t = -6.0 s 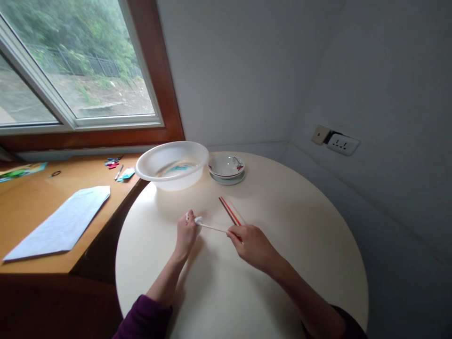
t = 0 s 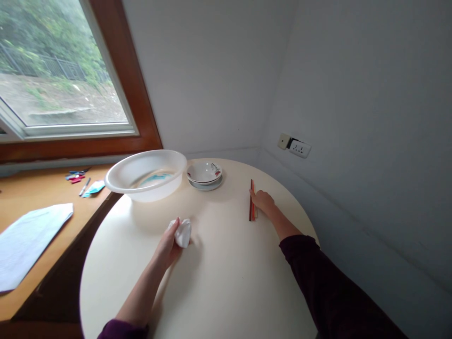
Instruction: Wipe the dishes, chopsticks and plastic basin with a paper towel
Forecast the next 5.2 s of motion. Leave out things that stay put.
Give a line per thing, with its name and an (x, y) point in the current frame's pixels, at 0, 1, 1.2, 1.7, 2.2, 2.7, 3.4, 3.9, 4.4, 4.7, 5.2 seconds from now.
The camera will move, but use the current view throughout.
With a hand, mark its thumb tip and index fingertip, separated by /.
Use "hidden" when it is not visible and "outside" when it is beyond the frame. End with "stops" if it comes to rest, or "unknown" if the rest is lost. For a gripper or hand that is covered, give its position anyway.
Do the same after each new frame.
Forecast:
white paper towel: (183, 233) (213, 240) (253, 225) (277, 228) (277, 221) stops
stacked white floral dishes: (205, 173) (205, 173) (205, 173) (205, 173) (205, 173) (205, 173) (205, 173) (204, 174) (221, 162) (237, 165) (236, 169)
left hand: (182, 218)/(182, 224) (212, 244)/(208, 256) (209, 241)/(208, 246) (205, 237)/(203, 243) (190, 230)/(189, 231) (186, 263)/(190, 238) (183, 247)/(185, 245) (185, 243)/(177, 254) stops
right hand: (250, 190)/(257, 196) (215, 231)/(218, 237) (253, 215)/(253, 218) (278, 220)/(280, 212) (276, 211)/(277, 200) (218, 260)/(214, 235) (222, 210)/(221, 215) (212, 173)/(211, 177) (227, 166)/(226, 168) (240, 167)/(240, 169) (241, 173)/(240, 174)

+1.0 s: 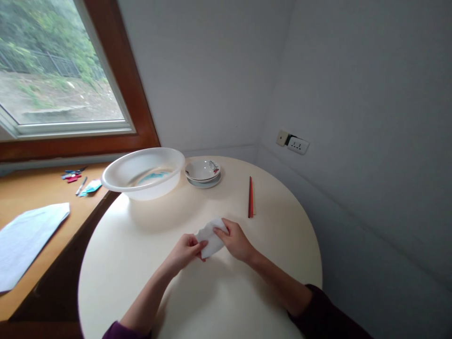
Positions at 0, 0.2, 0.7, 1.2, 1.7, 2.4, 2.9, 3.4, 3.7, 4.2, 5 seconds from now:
white paper towel: (211, 237) (251, 221) (275, 224) (276, 217) stops
stacked white floral dishes: (203, 170) (203, 170) (203, 170) (203, 170) (203, 170) (203, 170) (203, 172) (219, 159) (235, 162) (234, 167) (234, 167)
left hand: (210, 241)/(206, 253) (208, 238)/(206, 243) (204, 234)/(202, 240) (189, 227)/(188, 229) (185, 260)/(189, 235) (182, 244)/(184, 242) (184, 241)/(176, 252) stops
right hand: (213, 229)/(216, 234) (252, 212)/(251, 215) (277, 217)/(279, 208) (275, 208)/(275, 197) (217, 257)/(213, 232) (220, 207)/(219, 212) (211, 171)/(210, 175) (225, 163)/(224, 165) (238, 164)/(238, 166) (239, 170)/(239, 172) unknown

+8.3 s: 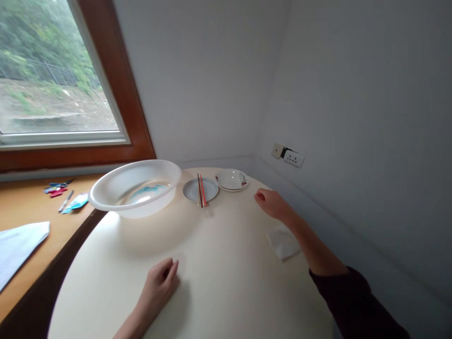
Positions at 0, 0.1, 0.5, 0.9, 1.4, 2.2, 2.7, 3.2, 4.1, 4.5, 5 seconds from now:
white plastic basin: (136, 187) (136, 187) (136, 187) (136, 187) (141, 190) (140, 230) (140, 225) stops
white paper towel: (284, 243) (284, 243) (272, 238) (159, 172) (142, 246) stops
left hand: (179, 261)/(167, 278) (172, 254)/(162, 271) (156, 248)/(151, 262) (156, 250)/(151, 264) (158, 249)/(151, 263) (156, 274)/(144, 294) (150, 272)/(139, 293) (151, 271)/(155, 265) (194, 292)/(199, 261) (194, 289)/(198, 263) (73, 247)/(76, 249)
right hand: (257, 196)/(256, 201) (264, 210)/(264, 213) (261, 225)/(254, 221) (171, 164)/(170, 160) (157, 206)/(151, 201) (175, 263)/(164, 249) (235, 208)/(233, 197) (246, 195)/(248, 186) (229, 284)/(221, 257) (229, 283)/(220, 257) (238, 263)/(229, 251)

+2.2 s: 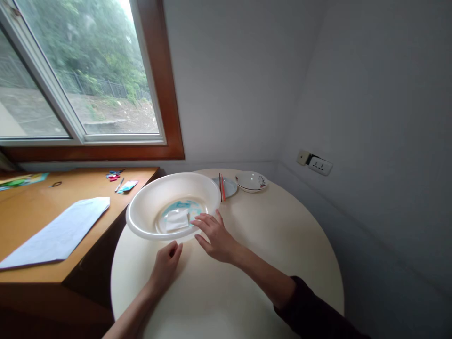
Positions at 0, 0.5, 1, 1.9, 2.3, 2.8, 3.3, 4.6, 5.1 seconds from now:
white plastic basin: (174, 206) (175, 202) (175, 202) (175, 202) (175, 202) (175, 202) (166, 218) (219, 253) (223, 253)
white paper towel: (177, 219) (177, 219) (177, 219) (177, 219) (177, 219) (177, 219) (177, 219) (240, 212) (210, 210)
left hand: (182, 244)/(173, 257) (178, 241)/(169, 254) (179, 240)/(180, 238) (209, 267)/(215, 244) (209, 264)/(214, 246) (130, 212)/(131, 214) (126, 230)/(126, 204) (167, 241)/(173, 200) (172, 244)/(181, 199)
right hand: (198, 236)/(190, 223) (252, 206)/(250, 196) (263, 196)/(266, 188) (240, 269)/(234, 245) (240, 267)/(234, 245) (250, 251)/(243, 241) (258, 237)/(251, 229) (226, 236)/(232, 213) (201, 238)/(206, 212)

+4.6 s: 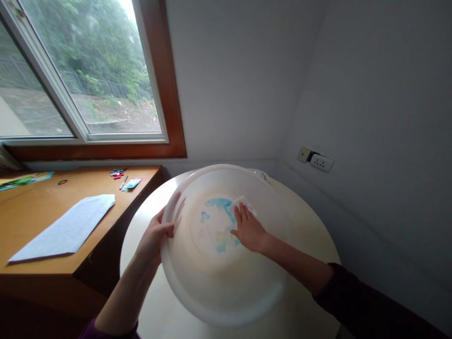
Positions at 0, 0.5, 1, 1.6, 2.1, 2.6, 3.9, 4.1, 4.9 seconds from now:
white plastic basin: (225, 242) (229, 242) (226, 239) (229, 241) (233, 246) (227, 249) (236, 237) (228, 237) (229, 240)
white paper towel: (243, 206) (215, 204) (218, 258) (239, 203) (197, 237) (246, 214) (200, 239) (188, 246) (230, 270)
left hand: (176, 232)/(179, 195) (181, 233)/(187, 193) (176, 232)/(182, 193) (176, 235)/(184, 194) (178, 244)/(186, 198) (178, 250)/(185, 204) (183, 262)/(195, 210) (177, 259)/(188, 208) (177, 237)/(193, 201)
right hand: (229, 230)/(235, 208) (206, 232)/(210, 207) (226, 285)/(212, 270) (222, 228)/(229, 204) (202, 263)/(190, 241) (230, 231)/(240, 212) unknown

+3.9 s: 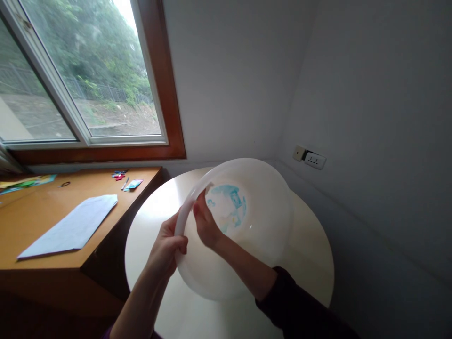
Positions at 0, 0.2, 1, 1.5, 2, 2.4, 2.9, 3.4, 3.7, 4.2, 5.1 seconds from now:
white plastic basin: (232, 222) (224, 223) (224, 224) (227, 215) (219, 213) (216, 214) (217, 222) (219, 231) hidden hidden (213, 208)
white paper towel: (200, 228) (189, 233) (227, 257) (224, 245) (228, 241) (232, 239) (231, 245) (242, 183) (224, 177) (251, 238) (187, 198)
left hand: (184, 246)/(195, 201) (179, 243)/(188, 199) (179, 224)/(193, 194) (199, 262)/(187, 233) (197, 247)/(185, 227) (183, 234)/(170, 210) unknown

